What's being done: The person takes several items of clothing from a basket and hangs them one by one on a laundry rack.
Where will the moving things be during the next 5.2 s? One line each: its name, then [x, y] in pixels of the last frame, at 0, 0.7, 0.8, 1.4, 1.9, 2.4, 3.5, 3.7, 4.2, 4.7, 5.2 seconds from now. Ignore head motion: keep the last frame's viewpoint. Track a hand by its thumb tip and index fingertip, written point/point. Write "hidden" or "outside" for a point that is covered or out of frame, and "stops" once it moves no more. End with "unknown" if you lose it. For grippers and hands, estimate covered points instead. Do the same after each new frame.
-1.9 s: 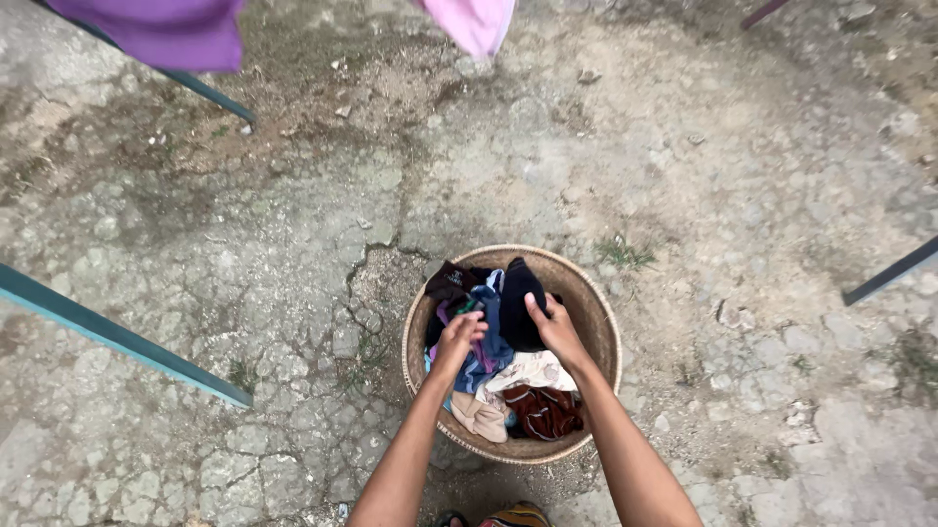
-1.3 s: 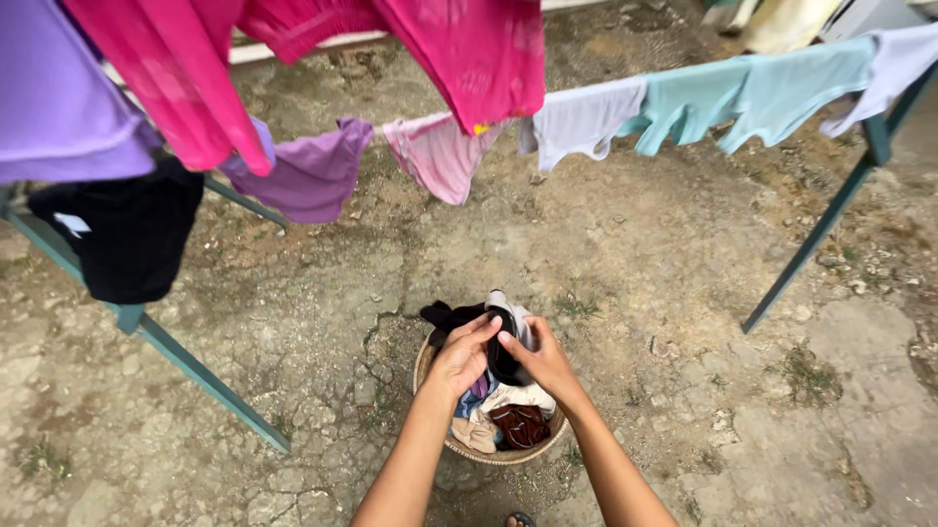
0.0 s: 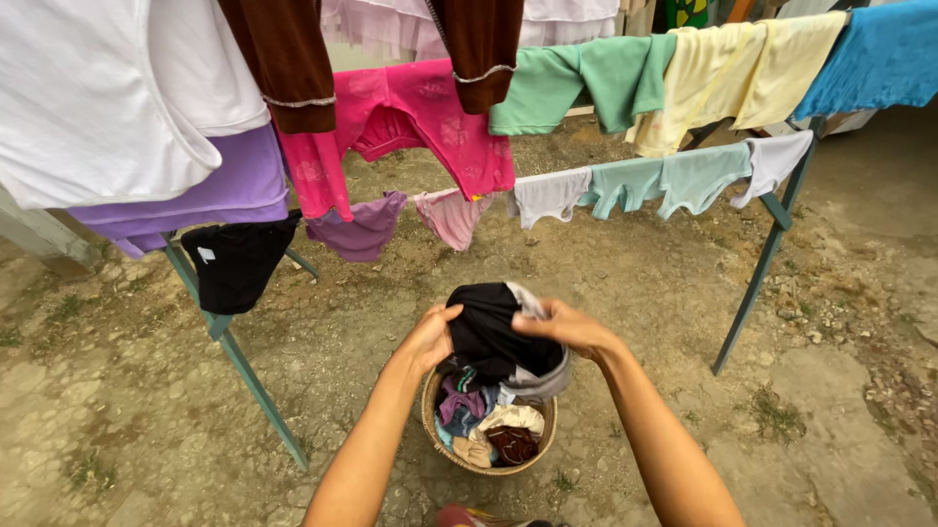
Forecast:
black T-shirt: [491, 331] [537, 339] [529, 333] [569, 322] [528, 323] [554, 338] [624, 333] [625, 327] [598, 310] [633, 220] outside
pale grey garment: [542, 366] [587, 357] [570, 353] [567, 381] [542, 380] [548, 388] [498, 384] stops
left hand: [463, 305]/[477, 300] [522, 306]/[539, 310] [524, 301]/[541, 307] [498, 325]/[506, 318] [523, 307]/[527, 294] [502, 334]/[461, 297] [561, 357]/[541, 329] [537, 324]/[521, 309] [517, 306]/[509, 297] [505, 190]/[506, 203] outside
right hand: [519, 325]/[521, 320] [573, 301]/[579, 293] [577, 292]/[572, 307] [632, 276]/[641, 263] [548, 336]/[540, 335] [570, 296]/[556, 283] [659, 267]/[657, 269] [687, 258]/[692, 257] [715, 244]/[705, 250] [751, 155]/[759, 143] outside

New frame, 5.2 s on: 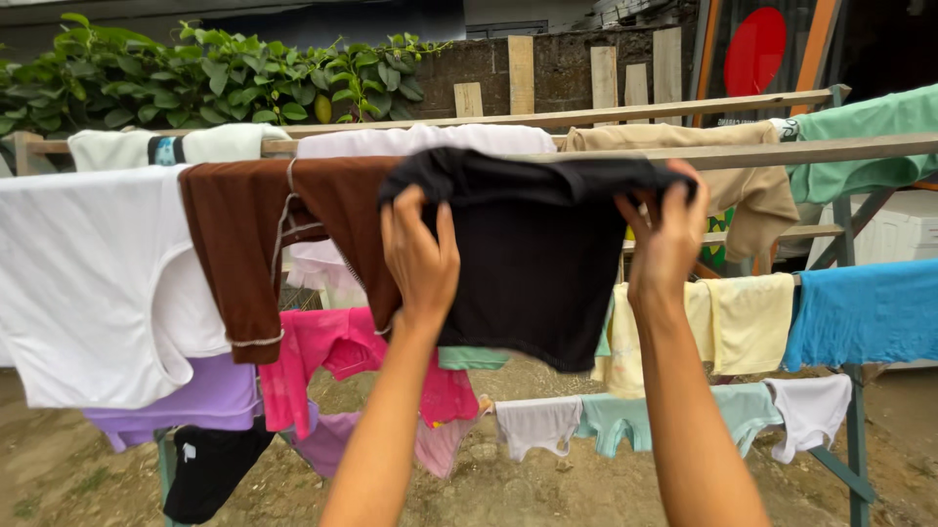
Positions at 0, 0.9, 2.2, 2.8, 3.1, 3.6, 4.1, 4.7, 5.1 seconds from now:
black T-shirt: [528, 256] [545, 220] hidden hidden hidden hidden hidden [535, 294] [535, 294]
left hand: [444, 207]/[423, 193] [458, 142]/[461, 124] outside outside outside outside outside outside outside
right hand: [679, 185]/[673, 168] [630, 178]/[641, 151] outside outside outside outside outside outside outside

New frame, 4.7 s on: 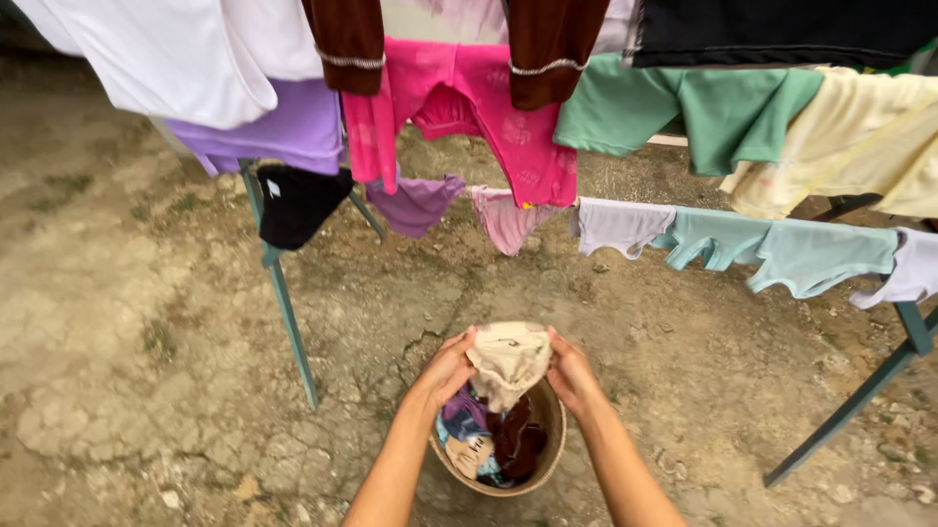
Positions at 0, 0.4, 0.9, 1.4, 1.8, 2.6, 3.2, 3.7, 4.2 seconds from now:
cream patterned shorts: [509, 360] [503, 351] [574, 339] [591, 358] [665, 385] [774, 448] [845, 446] [892, 428] [855, 361]
left hand: [474, 332]/[492, 336] [475, 328]/[488, 302] [524, 374]/[556, 380] [553, 334]/[577, 332] [636, 351]/[652, 350] [821, 427]/[802, 411] [873, 387]/[865, 374] [855, 403]/[842, 374] [809, 306]/[809, 282]
right hand: [551, 329]/[533, 330] [526, 353]/[525, 343] [596, 363]/[582, 308] [652, 385]/[657, 371] [709, 407]/[710, 365] [819, 422]/[787, 405] outside [930, 356]/[922, 340] outside

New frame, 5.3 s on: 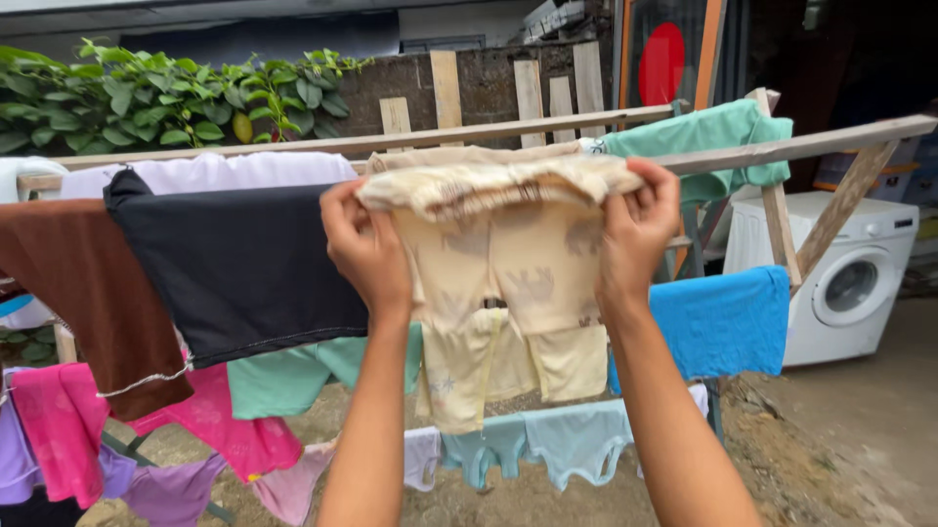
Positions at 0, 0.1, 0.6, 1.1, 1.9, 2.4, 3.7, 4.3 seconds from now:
cream patterned shorts: [498, 242] [506, 199] [501, 210] [515, 245] hidden hidden hidden hidden
left hand: [378, 198]/[365, 185] [397, 172]/[373, 144] [446, 232]/[441, 188] [399, 461]/[401, 459] outside outside outside outside
right hand: [611, 184]/[633, 165] [582, 157]/[632, 111] [566, 220]/[568, 183] [497, 417]/[489, 411] outside outside outside outside

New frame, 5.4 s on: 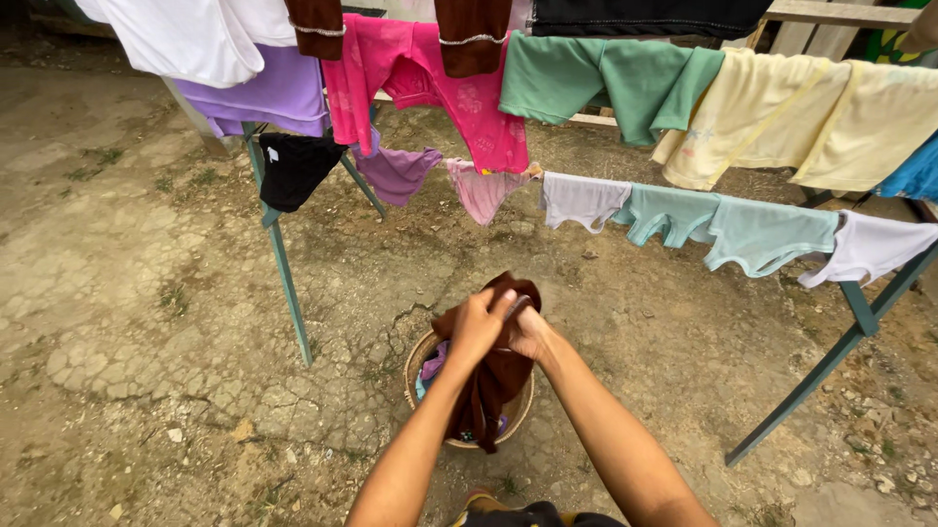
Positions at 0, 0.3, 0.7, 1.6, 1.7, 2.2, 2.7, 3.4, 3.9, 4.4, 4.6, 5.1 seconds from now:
brown long-sleeved shirt with white stitching: [491, 359] [499, 367] [465, 328] [496, 348] [511, 355] [505, 324] [476, 348] [523, 358] [516, 323] [598, 342] [648, 365] [876, 308]
left hand: [509, 291]/[503, 298] [462, 275]/[465, 279] [422, 275]/[434, 287] [501, 305]/[488, 282] [504, 336]/[486, 307] [477, 287]/[492, 286] [530, 306]/[536, 306] [488, 275]/[489, 283] [471, 270]/[474, 276] [587, 281]/[576, 276] [673, 300]/[654, 281] [842, 254]/[816, 232]
right hand: [495, 295]/[479, 307] [530, 304]/[507, 302] [581, 308]/[576, 301] [494, 295]/[486, 303] [509, 275]/[500, 284] [559, 272]/[552, 267] [492, 316]/[479, 314] [527, 360]/[513, 333] [685, 351]/[688, 345] [799, 382]/[801, 420] [850, 384]/[839, 410] outside

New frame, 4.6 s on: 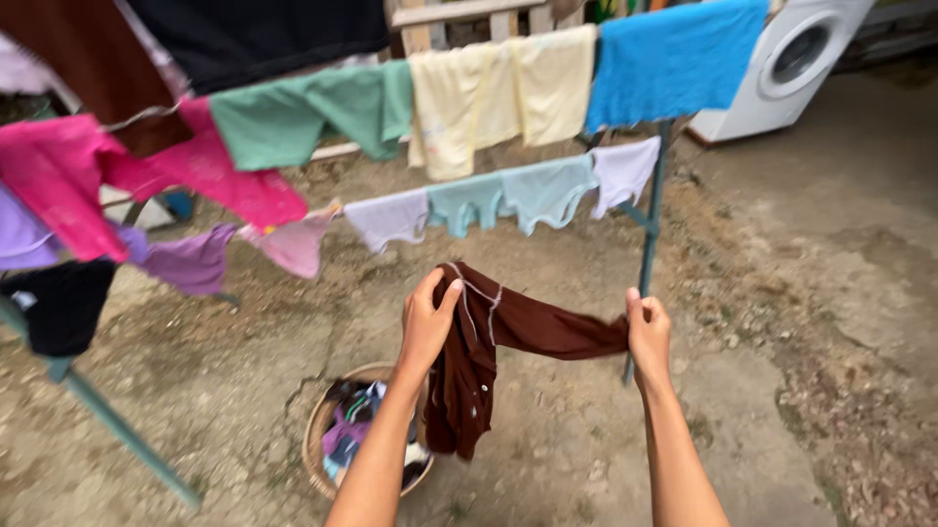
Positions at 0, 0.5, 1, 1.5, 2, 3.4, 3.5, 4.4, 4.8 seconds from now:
brown long-sleeved shirt with white stitching: [476, 344] [619, 220] [744, 89] outside outside outside outside outside outside
left hand: [458, 282]/[443, 270] [571, 189]/[548, 177] [723, 12]/outside outside outside outside outside outside outside
right hand: [629, 289]/[632, 313] [771, 210]/[765, 191] outside outside outside outside outside outside outside

